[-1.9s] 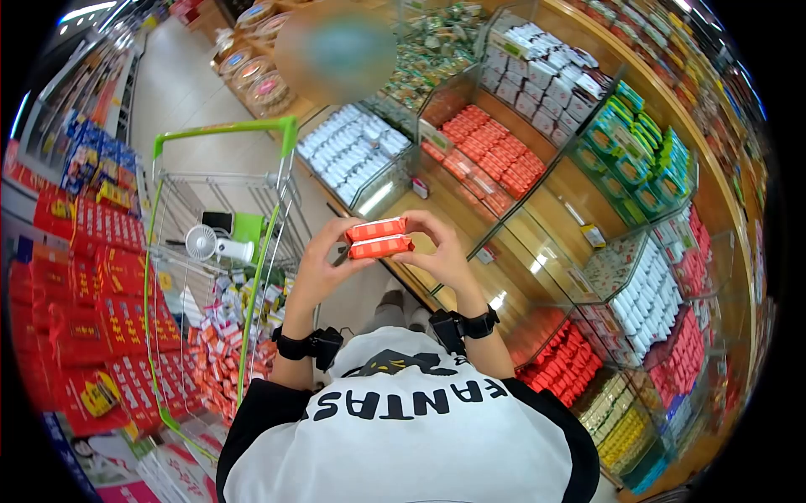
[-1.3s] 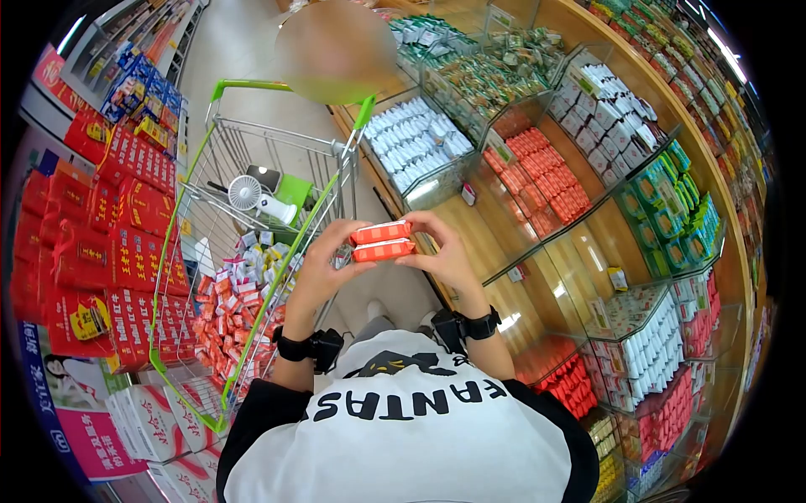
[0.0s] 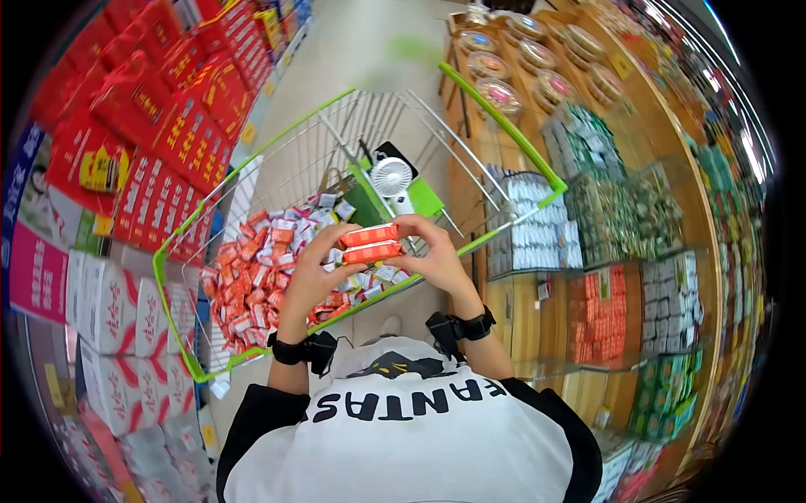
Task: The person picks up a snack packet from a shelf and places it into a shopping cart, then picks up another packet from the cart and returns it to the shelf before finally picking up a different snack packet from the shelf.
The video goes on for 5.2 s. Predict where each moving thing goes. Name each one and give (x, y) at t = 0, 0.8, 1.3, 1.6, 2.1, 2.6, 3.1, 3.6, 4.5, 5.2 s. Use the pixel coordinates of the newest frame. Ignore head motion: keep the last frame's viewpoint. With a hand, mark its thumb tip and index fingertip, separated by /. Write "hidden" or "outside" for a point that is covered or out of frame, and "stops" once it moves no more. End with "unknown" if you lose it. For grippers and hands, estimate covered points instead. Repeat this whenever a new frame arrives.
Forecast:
bunch of orange-red snack packets: (371, 244) (273, 292) (275, 346) (271, 350) (252, 340) (256, 335) hidden hidden hidden hidden
left hand: (364, 264)/(355, 227) (277, 310)/(255, 296) (268, 358)/(270, 359) (265, 362)/(269, 364) (249, 353)/(245, 353) (256, 350)/(250, 348) (250, 359)/(244, 351) (255, 352)/(254, 345) (244, 288)/(245, 284) (199, 321)/(208, 324)
right hand: (388, 262)/(393, 220) (288, 290)/(277, 264) (273, 327)/(284, 322) (270, 333)/(277, 327) (252, 324)/(262, 317) (262, 324)/(267, 317) (253, 319)/(241, 311) (262, 318)/(254, 316) (323, 262)/(313, 259) (303, 279)/(296, 274)

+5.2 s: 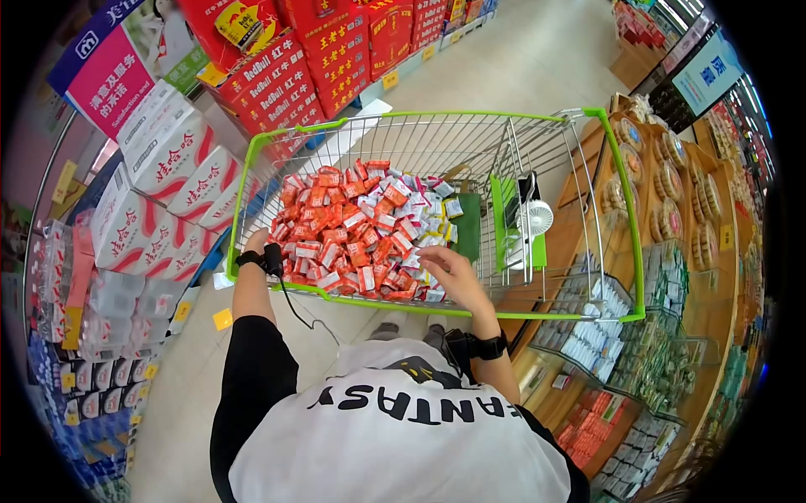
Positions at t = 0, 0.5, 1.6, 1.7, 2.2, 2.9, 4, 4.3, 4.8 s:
left hand: (264, 222)/(270, 229) (269, 229)/(271, 236) (349, 180)/(358, 179) (390, 193)/(397, 194) (474, 275)/(477, 278) (539, 380)/(539, 383) (590, 440)/(584, 444) (601, 440)/(596, 444) (605, 449)/(599, 449)
right hand: (427, 262)/(421, 252) (416, 263)/(412, 253) (437, 280)/(433, 271) (445, 284)/(442, 272) (484, 313)/(484, 301) (547, 400)/(550, 390) (581, 461)/(584, 457) (586, 469)/(588, 467) (588, 473)/(589, 471)

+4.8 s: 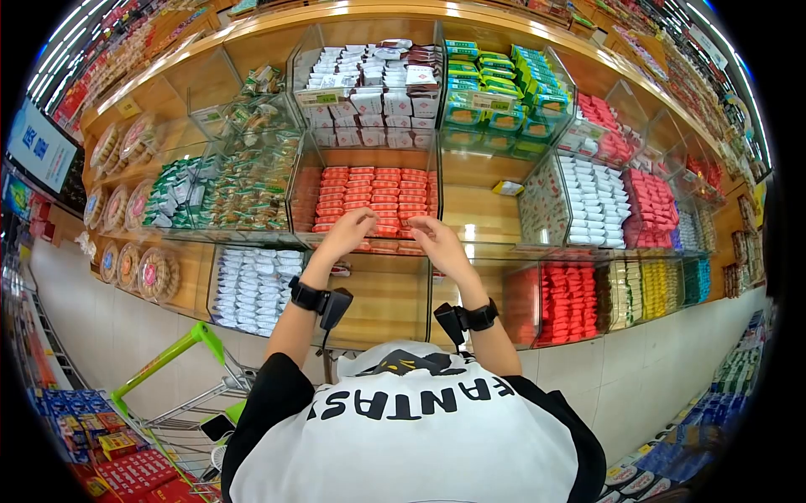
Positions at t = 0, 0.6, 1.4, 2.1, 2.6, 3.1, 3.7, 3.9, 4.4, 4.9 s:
left hand: (371, 215)/(376, 218) (386, 208)/(384, 214) (392, 222)/(383, 218) (393, 226)/(383, 214) (393, 231)/(385, 214) (391, 225)/(393, 220) (391, 202)/(398, 208) (393, 210)/(398, 216) (408, 229)/(405, 225) (406, 228)/(396, 225)
right hand: (414, 228)/(412, 218) (408, 215)/(404, 209) (401, 205)/(395, 205) (401, 206)/(396, 207) (401, 207)/(397, 208) (400, 207)/(396, 208) (397, 222)/(405, 204) (397, 221)/(406, 206) (410, 197)/(411, 191) (413, 193)/(411, 192)

